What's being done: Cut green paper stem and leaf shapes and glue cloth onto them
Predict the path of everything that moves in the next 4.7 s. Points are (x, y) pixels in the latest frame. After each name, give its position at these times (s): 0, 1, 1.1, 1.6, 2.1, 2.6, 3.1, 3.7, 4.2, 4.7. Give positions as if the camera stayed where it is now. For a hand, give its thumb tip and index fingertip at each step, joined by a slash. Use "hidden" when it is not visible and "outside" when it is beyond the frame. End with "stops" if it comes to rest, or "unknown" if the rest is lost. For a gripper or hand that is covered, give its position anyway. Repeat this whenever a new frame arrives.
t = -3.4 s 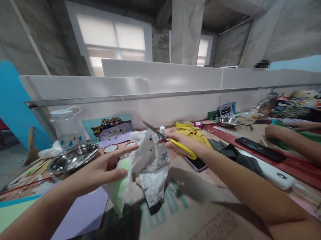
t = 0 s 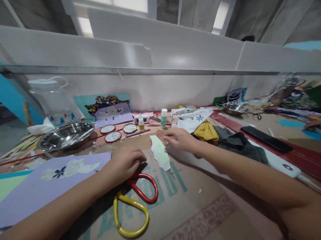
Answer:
left hand: (139, 160)/(146, 164) (157, 151)/(159, 142) (155, 149)/(157, 140) (155, 148)/(157, 140) (155, 149)/(157, 140) (157, 151)/(161, 143) (155, 149)/(154, 140) (155, 149)/(155, 135) (155, 147)/(152, 132) (154, 148)/(155, 139)
right hand: (164, 140)/(160, 141) (164, 166)/(155, 159) (165, 167)/(156, 162) (165, 155)/(158, 156) (165, 163)/(160, 165) stops

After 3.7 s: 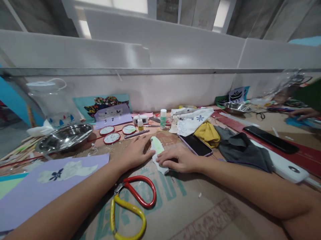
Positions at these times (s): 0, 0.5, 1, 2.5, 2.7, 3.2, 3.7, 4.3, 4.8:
green paper leaf backed with white cloth: (159, 154) (159, 154) (159, 154) (159, 154) (159, 153) (162, 150) (147, 143) (105, 162) (97, 159)
left hand: (154, 150)/(154, 136) (154, 148)/(151, 133) (153, 149)/(154, 140) (154, 149)/(154, 139) (152, 146)/(154, 137) (153, 134)/(158, 125) (156, 145)/(154, 142) (128, 149)/(129, 147) (123, 148)/(131, 137)
right hand: (163, 165)/(158, 167) (163, 165)/(158, 167) (163, 166)/(158, 167) (163, 165)/(158, 166) (163, 166)/(158, 167) (163, 135)/(163, 129) (150, 126)/(153, 131) (136, 197)/(135, 189) (134, 221)/(130, 202)

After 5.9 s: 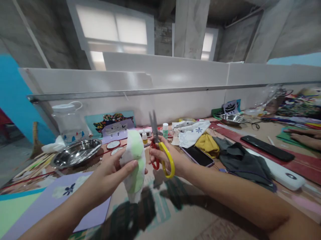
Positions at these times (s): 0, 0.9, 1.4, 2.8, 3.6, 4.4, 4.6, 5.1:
red and yellow handled scissors: (159, 148) (157, 161) (155, 174) stops
green paper leaf backed with white cloth: (134, 165) (127, 157) (127, 156) (129, 159) stops
left hand: (139, 161)/(141, 150) (133, 150)/(135, 149) (135, 151)/(135, 150) (134, 150)/(137, 146) (135, 154)/(137, 152) (135, 153)/(137, 151) (133, 151)/(136, 149) (133, 154)/(131, 157)
right hand: (148, 153)/(151, 142) (150, 161)/(148, 158) (144, 182)/(141, 172) (145, 182)/(144, 174) (146, 181)/(145, 177) (145, 182)/(145, 176) (145, 183)/(143, 175) (146, 182)/(141, 175)

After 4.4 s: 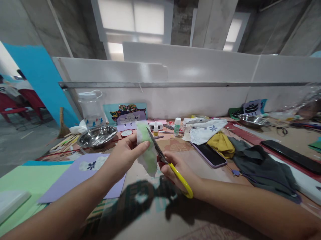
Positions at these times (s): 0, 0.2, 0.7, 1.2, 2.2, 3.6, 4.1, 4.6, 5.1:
green paper leaf backed with white cloth: (146, 149) (146, 146) (145, 147) (147, 148) (147, 147) (147, 153) (146, 158) (147, 167) (151, 167)
left hand: (152, 142)/(152, 140) (150, 139)/(152, 138) (150, 142)/(147, 145) (153, 143)/(152, 145) (152, 142)/(152, 140) (151, 142)/(145, 147) (151, 143)/(145, 147) (153, 142)/(146, 145) (156, 143)/(149, 148)

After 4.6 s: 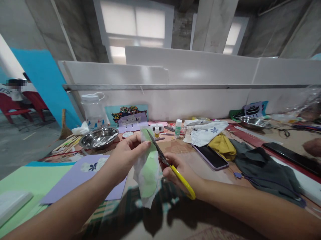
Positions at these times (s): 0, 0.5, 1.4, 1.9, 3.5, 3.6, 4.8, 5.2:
green paper leaf backed with white cloth: (148, 168) (153, 168) (155, 164) (153, 163) (160, 169) (160, 169) (163, 172) (163, 170)
right hand: (163, 172)/(159, 167) (160, 171)/(156, 166) (155, 174)/(155, 167) (156, 174)/(157, 167) (156, 171)/(155, 168) (156, 171)/(155, 168) (156, 175)/(151, 163) (157, 171)/(155, 164)

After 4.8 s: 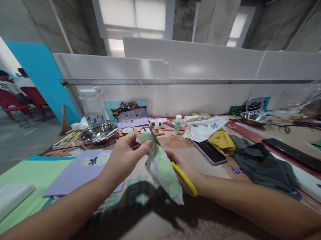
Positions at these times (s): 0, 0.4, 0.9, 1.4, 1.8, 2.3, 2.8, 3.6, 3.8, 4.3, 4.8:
red and yellow handled scissors: (171, 162) (171, 162) (174, 165) (158, 140) (157, 140) (157, 138) (177, 168) (171, 143) (171, 141) (171, 143) (172, 127)
green paper leaf backed with white cloth: (161, 166) (162, 164) (163, 165) (166, 167) (167, 166) (167, 165) (162, 161) (150, 141) (149, 139) (150, 140) (157, 142)
left hand: (153, 142)/(148, 146) (153, 141)/(147, 145) (153, 141)/(149, 144) (153, 141)/(151, 145) (154, 141)/(153, 144) (155, 141)/(153, 142) (153, 138)/(152, 138) (150, 129)/(150, 130) (151, 130)/(150, 131) (148, 127)/(148, 128) (154, 128)/(151, 131)
right hand: (155, 169)/(150, 157) (155, 166)/(154, 158) (157, 169)/(152, 158) (156, 171)/(154, 160) (159, 164)/(158, 158) (159, 157)/(155, 154) (153, 167)/(154, 159) (169, 135)/(164, 140) (168, 134)/(163, 139) (167, 137)/(163, 141) (161, 130)/(160, 128)

